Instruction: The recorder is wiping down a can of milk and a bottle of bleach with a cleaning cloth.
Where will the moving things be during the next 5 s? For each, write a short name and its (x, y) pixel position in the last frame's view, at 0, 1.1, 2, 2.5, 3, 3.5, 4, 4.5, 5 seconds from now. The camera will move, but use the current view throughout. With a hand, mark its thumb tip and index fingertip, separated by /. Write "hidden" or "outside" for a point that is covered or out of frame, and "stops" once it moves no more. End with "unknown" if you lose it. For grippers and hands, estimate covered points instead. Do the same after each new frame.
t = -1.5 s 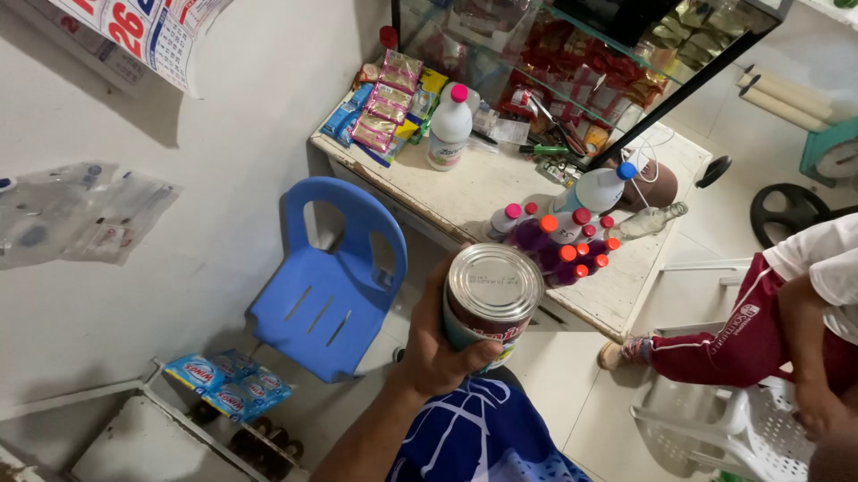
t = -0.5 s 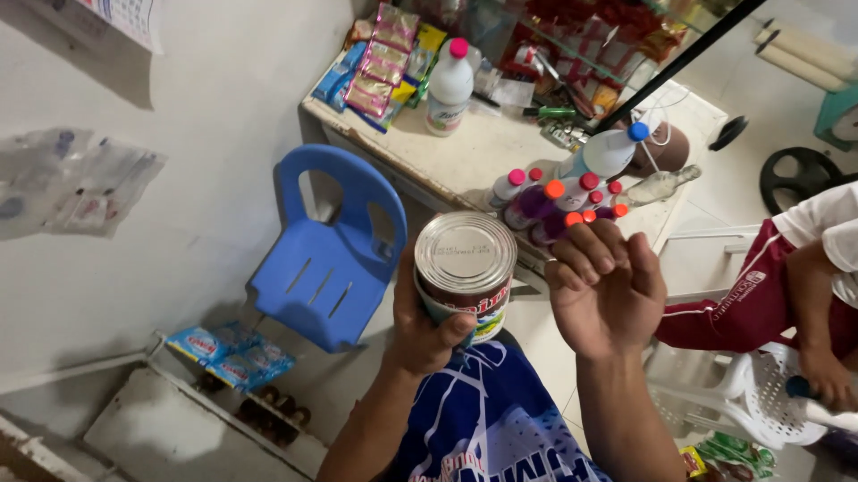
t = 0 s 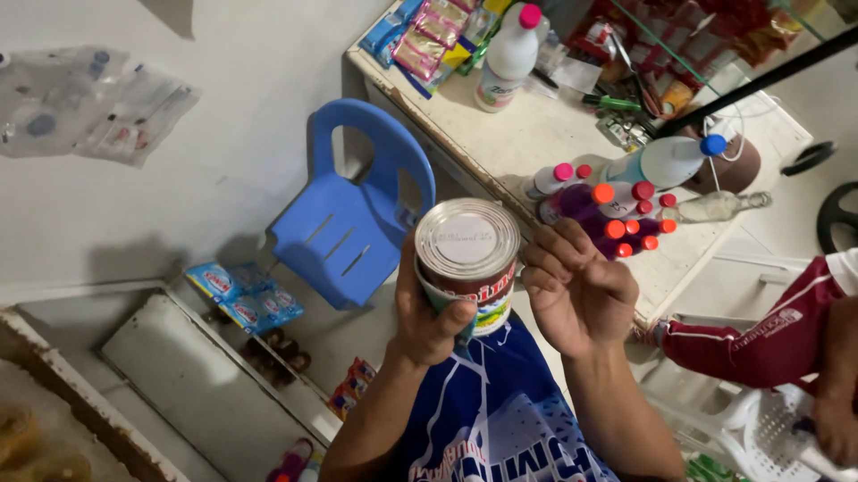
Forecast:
brown and white Alpine milk can: (468, 264) (494, 227) (487, 232) (434, 263) (398, 304) (384, 308) (386, 336) (353, 377) (340, 425)
grey and teal cleaning cloth: (442, 303) (476, 277) (472, 278) (446, 319) (411, 361) (404, 369) (323, 316) (338, 317) (297, 384)
left hand: (476, 305)/(444, 215) (514, 280)/(450, 181) (512, 276)/(448, 186) (450, 292)/(405, 219) (371, 344)/(355, 282) (373, 349)/(357, 298) (340, 400)/(315, 283) (328, 465)/(310, 317) outside/(280, 402)
right hand: (594, 262)/(593, 246) (593, 260)/(622, 209) (540, 233)/(568, 212) (511, 287)/(558, 275) (460, 334)/(448, 300) (449, 349)/(442, 305) (411, 387)/(405, 291) (412, 408)/(393, 346) (422, 440)/(376, 385)

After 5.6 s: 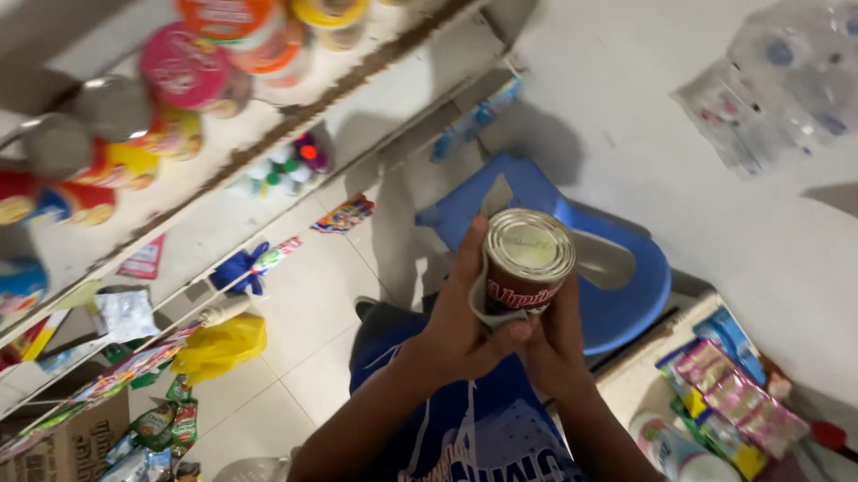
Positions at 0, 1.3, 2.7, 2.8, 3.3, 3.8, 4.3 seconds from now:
brown and white Alpine milk can: (526, 261) outside outside outside outside outside outside
grey and teal cleaning cloth: (483, 288) outside outside outside outside outside outside
left hand: (527, 329)/(480, 223) outside outside outside outside outside outside
right hand: (521, 325)/(549, 243) outside/(178, 427) outside outside outside outside outside

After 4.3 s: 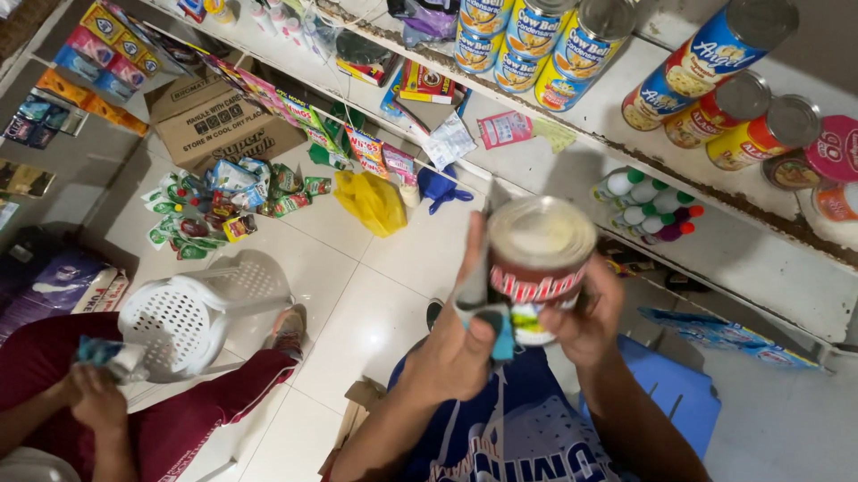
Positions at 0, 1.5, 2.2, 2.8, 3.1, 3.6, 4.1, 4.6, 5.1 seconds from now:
brown and white Alpine milk can: (538, 268) (528, 278) (526, 279) (529, 288) (534, 289) (539, 290) (545, 294) (550, 286) (550, 286)
grey and teal cleaning cloth: (480, 295) (478, 259) (501, 274) (514, 281) (504, 275) (496, 271) (504, 275) (511, 268) (517, 260)
left hand: (484, 319)/(478, 218) (473, 284)/(474, 200) (485, 316)/(527, 249) (509, 335)/(530, 251) (501, 325)/(524, 256) (509, 307)/(521, 247) (518, 318)/(527, 264) (514, 300)/(531, 253) (512, 301)/(533, 246)
right hand: (540, 323)/(543, 246) (504, 327)/(534, 265) (501, 315)/(529, 257) (508, 322)/(533, 261) (514, 329)/(542, 258) (520, 336)/(547, 262) (524, 339)/(556, 260) (528, 328)/(557, 252) (531, 330)/(558, 256)

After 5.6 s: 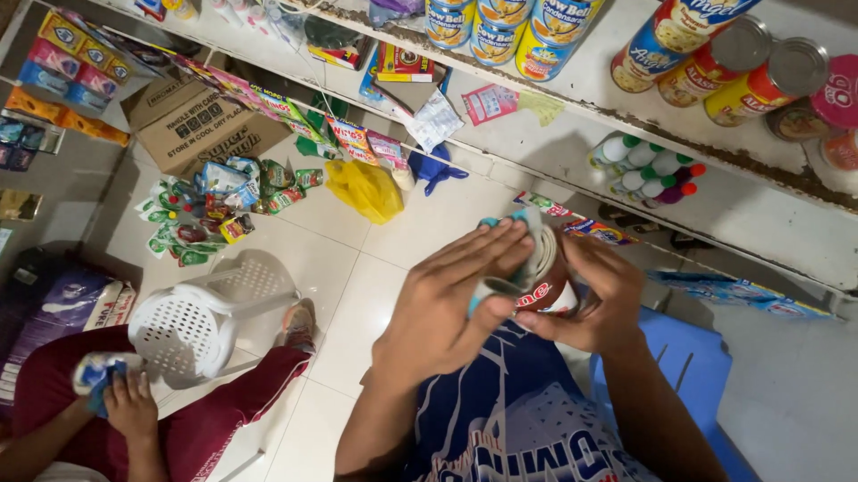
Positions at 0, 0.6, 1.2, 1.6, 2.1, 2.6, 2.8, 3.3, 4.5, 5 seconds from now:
brown and white Alpine milk can: (542, 274) (545, 281) (543, 267) (548, 276) (553, 279) (559, 278) (562, 270) (552, 277) (527, 286) (580, 296)
grey and teal cleaning cloth: (509, 257) (520, 254) (533, 256) (526, 250) (523, 251) (528, 247) (516, 274) (522, 273) (479, 282) (552, 280)
left hand: (509, 303)/(531, 248) (528, 304)/(549, 247) (527, 320)/(565, 274) (536, 296)/(549, 245) (529, 300)/(547, 253) (539, 306)/(559, 249) (522, 322)/(556, 264) (506, 331)/(550, 284) (471, 321)/(515, 272) (551, 331)/(587, 286)
right hand: (520, 311)/(540, 234) (520, 310)/(539, 249) (532, 308)/(557, 242) (532, 311)/(561, 239) (537, 316)/(566, 238) (544, 317)/(578, 237) (542, 316)/(586, 236) (534, 325)/(581, 246) (531, 330)/(543, 241) (570, 343)/(595, 262)

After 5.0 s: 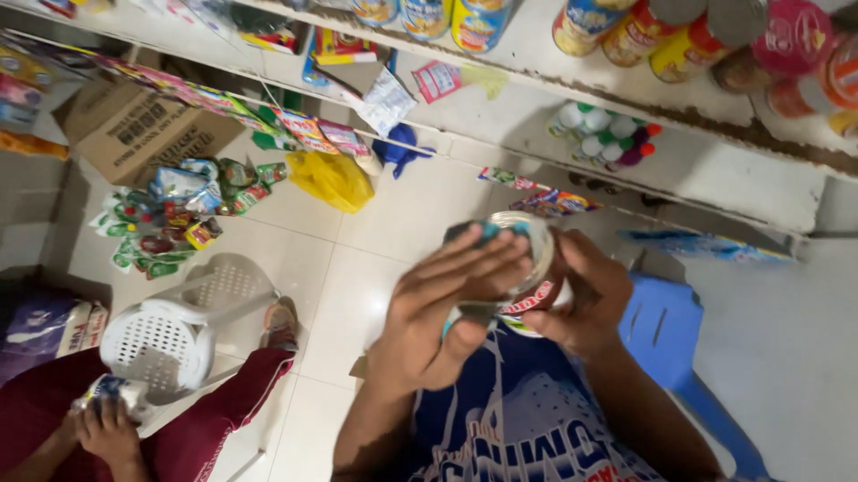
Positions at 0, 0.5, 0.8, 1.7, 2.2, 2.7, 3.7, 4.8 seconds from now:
brown and white Alpine milk can: (530, 272) (603, 256) (610, 279) (712, 276) (719, 270) (721, 269) (758, 240) (793, 217)
grey and teal cleaning cloth: (483, 268) (595, 258) (615, 268) (750, 268) (761, 275) (765, 303) (801, 258) (799, 249)
left hand: (478, 324)/(524, 266) (604, 315)/(620, 255) (607, 296)/(614, 245) (758, 300)/(747, 261) (786, 305)/(776, 268) (813, 318)/(797, 284) (788, 319)/(782, 220) (818, 320)/(806, 221)
right hand: (524, 321)/(541, 236) (605, 302)/(623, 216) (612, 323)/(610, 243) (716, 314)/(724, 234) (723, 310)/(743, 230) (728, 314)/(745, 235) (796, 273)/(754, 218) (820, 230)/(800, 210)

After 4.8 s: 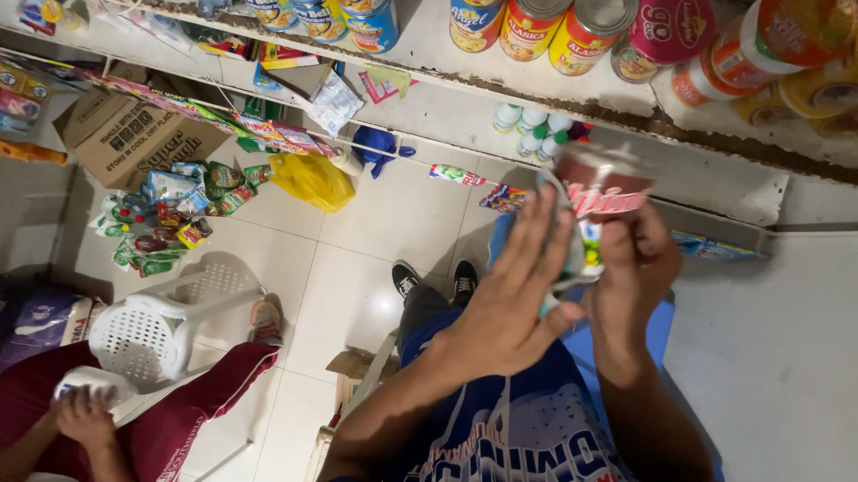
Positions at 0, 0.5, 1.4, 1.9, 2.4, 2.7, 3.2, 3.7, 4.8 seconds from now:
brown and white Alpine milk can: (598, 212) (562, 254) (591, 234) (585, 212) (583, 212) (564, 229) (538, 237) (565, 232) (532, 249)
grey and teal cleaning cloth: (563, 241) (493, 241) (489, 280) (478, 265) (484, 218) (513, 246) (509, 260) (531, 290) (494, 254)
left hand: (580, 308)/(567, 215) (463, 250)/(474, 170) (464, 308)/(490, 205) (460, 283)/(491, 199) (447, 240)/(477, 155) (517, 266)/(529, 173) (491, 268)/(497, 157) (534, 300)/(521, 183) (484, 255)/(459, 162)
right hand: (610, 223)/(612, 205) (537, 297)/(607, 229) (587, 283)/(635, 230) (569, 260)/(628, 223) (536, 251)/(640, 194) (517, 280)/(598, 195) (525, 273)/(558, 202) (560, 255)/(570, 212) (516, 278)/(545, 206)

